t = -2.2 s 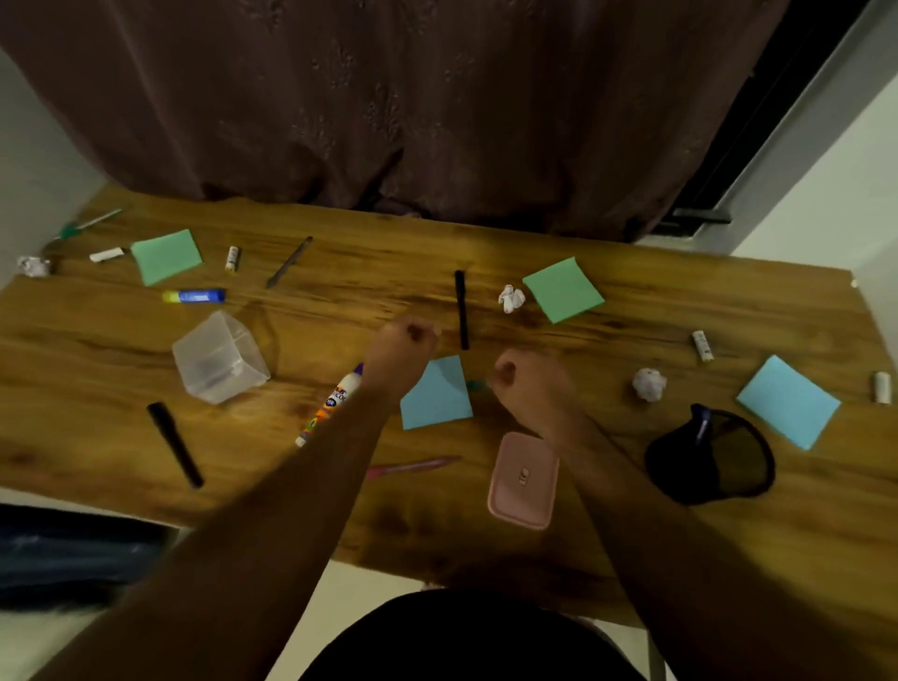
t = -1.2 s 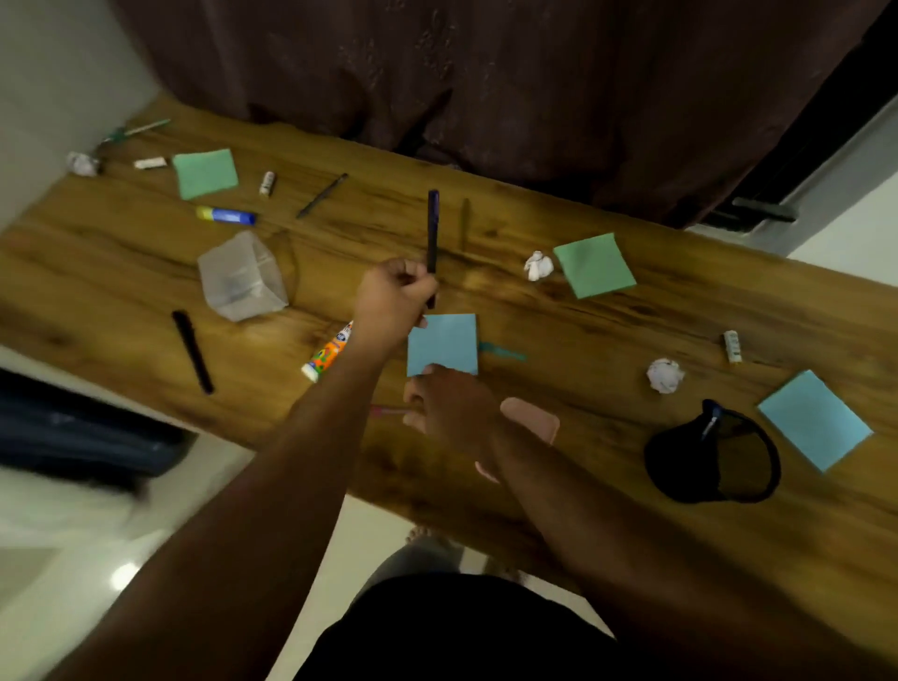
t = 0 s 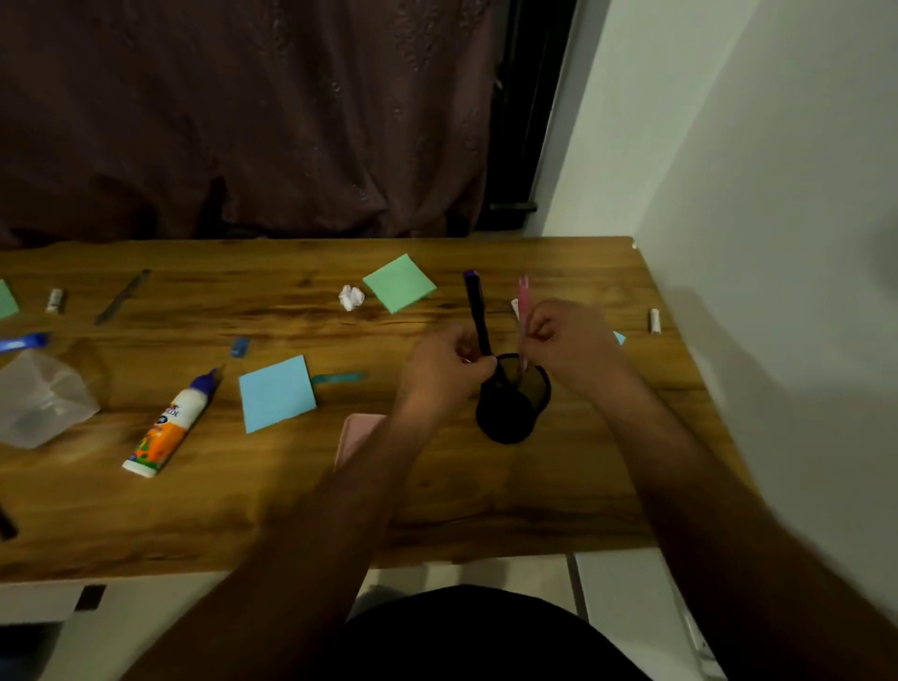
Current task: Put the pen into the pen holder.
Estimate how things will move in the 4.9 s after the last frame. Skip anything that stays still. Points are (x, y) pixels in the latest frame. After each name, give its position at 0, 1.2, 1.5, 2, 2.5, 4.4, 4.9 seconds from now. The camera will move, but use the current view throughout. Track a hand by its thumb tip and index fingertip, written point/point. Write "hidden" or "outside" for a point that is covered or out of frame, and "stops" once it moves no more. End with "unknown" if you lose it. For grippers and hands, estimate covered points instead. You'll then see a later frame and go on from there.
black pen with blue cap: (480, 322) (493, 374) (493, 374) (493, 374) hidden hidden hidden
red pen: (523, 323) (505, 379) stops
black pen with blue cap: (6, 525) (6, 525) (6, 525) (6, 525) (6, 525) outside (90, 271)
thin grey pen: (122, 296) (122, 296) (122, 296) (122, 296) (122, 296) (118, 321) (222, 277)
left hand: (494, 357)/(490, 344) (490, 389)/(475, 365) (482, 389)/(464, 363) (324, 390)/(316, 392) outside outside (86, 244)/(87, 241)
right hand: (524, 343)/(527, 344) (536, 361)/(532, 353) (534, 338)/(527, 337) (336, 366)/(333, 364) (59, 472)/(62, 467) (65, 299)/(90, 319) (189, 286)/(195, 288)

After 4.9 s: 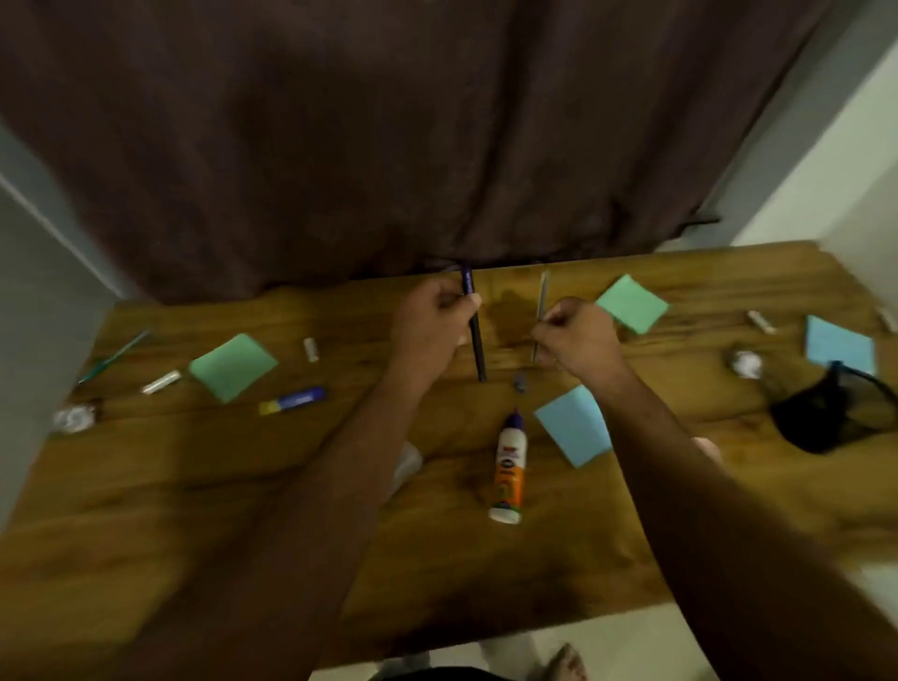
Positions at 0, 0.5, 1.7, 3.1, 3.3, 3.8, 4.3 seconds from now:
black pen with blue cap: (474, 323) (837, 351) (869, 388) hidden hidden hidden hidden
thin grey pen: (540, 315) (872, 340) (852, 397) hidden hidden hidden hidden
green pen: (112, 359) (112, 359) (112, 359) (112, 359) (112, 359) (112, 359) (139, 342)
left hand: (477, 296)/(471, 293) (845, 331)/(835, 317) (854, 365)/(855, 349) (94, 484)/(92, 477) (67, 448)/(69, 441) (97, 357)/(94, 348) (118, 358)/(119, 360)
right hand: (535, 328)/(540, 329) (879, 367)/(890, 367) outside/(895, 389) (169, 479)/(179, 464) (157, 454)/(168, 440) (190, 403)/(207, 394) (204, 398)/(217, 389)

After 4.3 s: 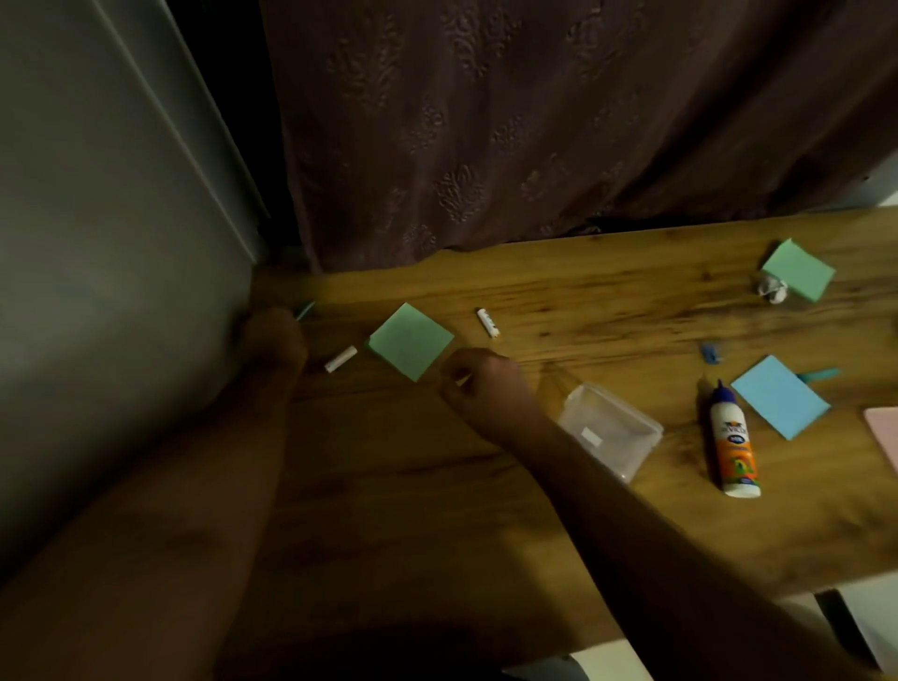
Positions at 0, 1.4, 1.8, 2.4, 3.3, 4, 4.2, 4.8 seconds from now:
green pen: (300, 315) outside outside outside outside stops
teal pen cap: (819, 375) (819, 375) (819, 375) (819, 375) (814, 374) outside outside outside
small blue cap: (710, 352) (710, 352) (710, 352) (710, 352) (710, 352) (866, 338) outside outside
left hand: (286, 332)/(282, 334) outside outside outside (725, 324)/(716, 317) (774, 323)/(753, 315) outside outside
right hand: (441, 379)/(442, 368) outside outside outside (835, 378)/(815, 358) outside outside outside

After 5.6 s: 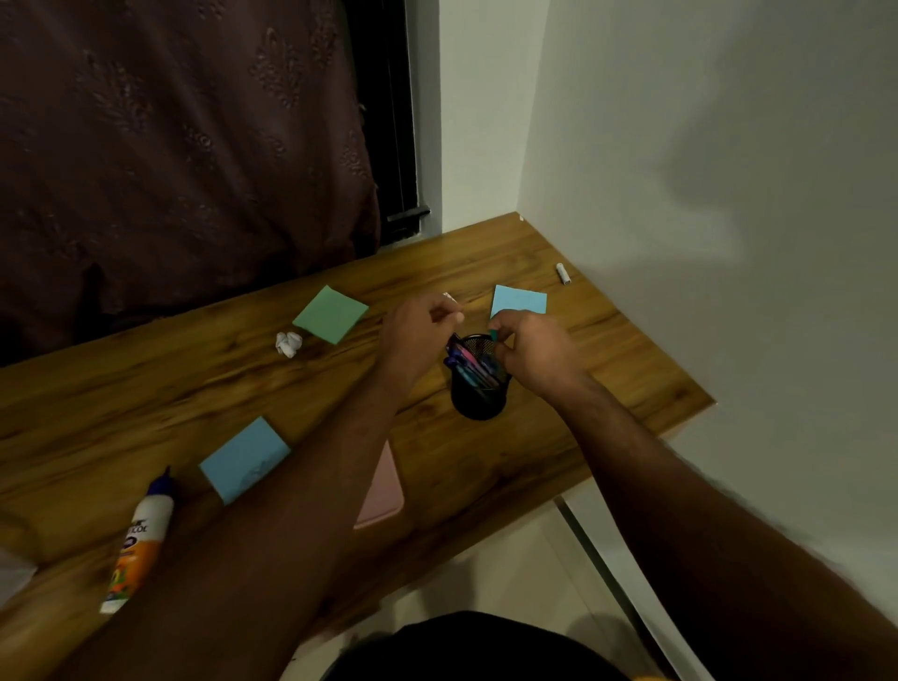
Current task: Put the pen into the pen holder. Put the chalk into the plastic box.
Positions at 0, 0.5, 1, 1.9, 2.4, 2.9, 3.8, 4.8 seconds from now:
small blue cap: (607, 333) (686, 344) (686, 344) (686, 344) (686, 344) (686, 344) hidden hidden
black mesh pen holder: (480, 379) (480, 379) (519, 363) (663, 356) stops
left hand: (459, 314)/(459, 310) (422, 347)/(425, 336) (502, 377)/(500, 344) (651, 354)/(649, 332) (640, 374)/(628, 326) (480, 400)/(475, 365) (236, 465)/(231, 429) (253, 499)/(246, 462)
right hand: (499, 344)/(490, 325) (529, 370)/(521, 342) (517, 395)/(533, 355) (658, 377)/(685, 354) (676, 385)/(696, 377) (496, 391)/(499, 390) (268, 463)/(281, 448) (275, 485)/(279, 474)

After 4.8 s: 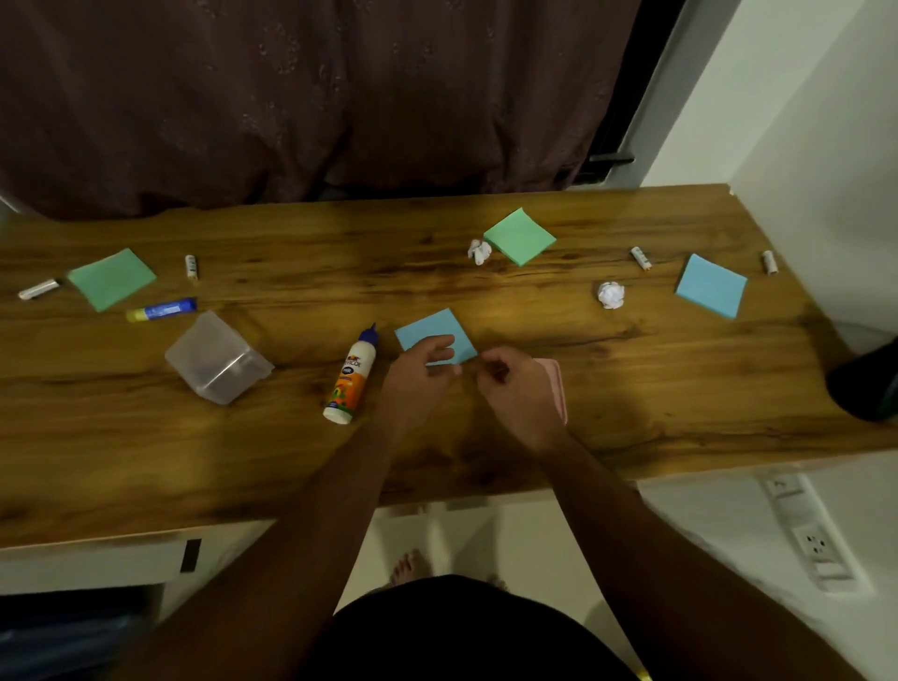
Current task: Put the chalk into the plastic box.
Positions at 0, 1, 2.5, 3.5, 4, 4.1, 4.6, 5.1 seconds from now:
clear plastic box: (217, 358) (237, 356) (273, 350) (252, 344) stops
white chalk piece: (191, 267) (191, 267) (191, 267) (186, 262) (211, 271) (216, 272) (242, 263) (272, 364)
white chalk piece: (38, 289) (38, 289) (38, 289) (38, 289) (38, 289) (38, 289) (35, 269) (198, 296)
left hand: (456, 370)/(452, 338) (168, 311)/(161, 307) (220, 320)/(242, 321) (18, 345)/(15, 334) outside (17, 285)/(16, 270) (30, 273)/(32, 264) (189, 298)/(203, 282)
right hand: (480, 364)/(480, 357) (277, 339)/(283, 335) (277, 341)/(282, 324) (156, 260)/(175, 238) unknown

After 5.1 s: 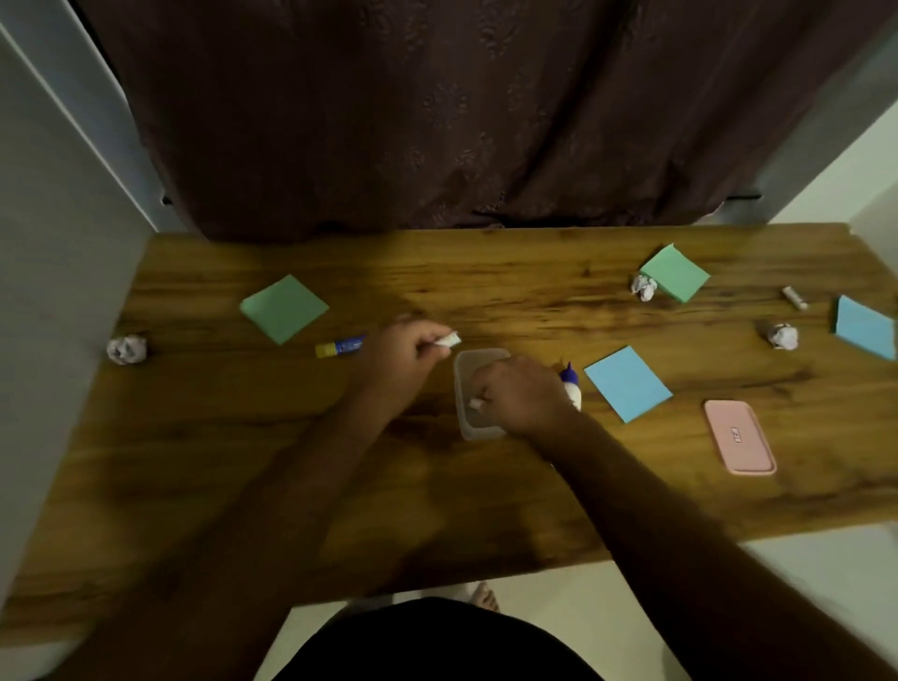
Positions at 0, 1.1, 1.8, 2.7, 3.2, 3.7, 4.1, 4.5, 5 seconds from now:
white chalk piece: (446, 341) (502, 414) hidden hidden hidden hidden hidden hidden hidden
white chalk piece: (794, 298) (794, 298) (794, 298) (794, 298) (797, 301) (800, 304) (818, 280) (810, 281) (627, 420)
white chalk piece: outside outside outside outside outside outside outside (841, 268) (651, 400)
left hand: (444, 344)/(450, 326) (487, 399)/(481, 390) (628, 394)/(615, 391) outside (893, 301)/(883, 287) (811, 279)/(772, 273) (818, 277)/(800, 278) (807, 280)/(790, 274) (627, 421)/(609, 407)
right hand: (479, 394)/(471, 394) (564, 403)/(558, 387) (629, 421)/(629, 409) outside outside outside outside/(895, 280) (838, 276)/(821, 261) (645, 405)/(628, 387)

